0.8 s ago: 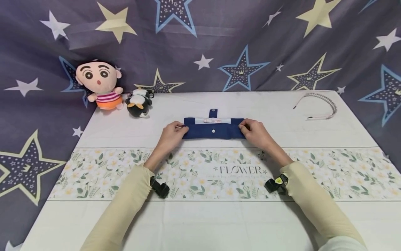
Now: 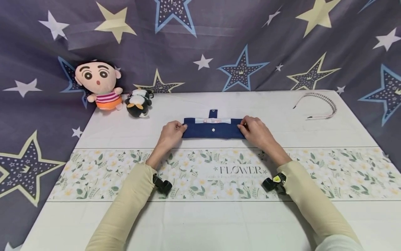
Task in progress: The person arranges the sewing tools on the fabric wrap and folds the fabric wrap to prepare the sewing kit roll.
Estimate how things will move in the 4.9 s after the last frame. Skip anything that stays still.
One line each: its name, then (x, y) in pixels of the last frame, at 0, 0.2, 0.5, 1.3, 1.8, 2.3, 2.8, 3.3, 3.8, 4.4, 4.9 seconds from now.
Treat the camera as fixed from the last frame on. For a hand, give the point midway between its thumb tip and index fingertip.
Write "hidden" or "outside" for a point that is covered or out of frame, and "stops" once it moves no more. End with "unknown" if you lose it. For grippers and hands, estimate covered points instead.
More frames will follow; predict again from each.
right hand: (236, 126) (235, 125) (223, 116) (212, 110) (209, 112) (210, 118) (209, 127) (209, 132) (209, 136) (207, 137) (226, 126)

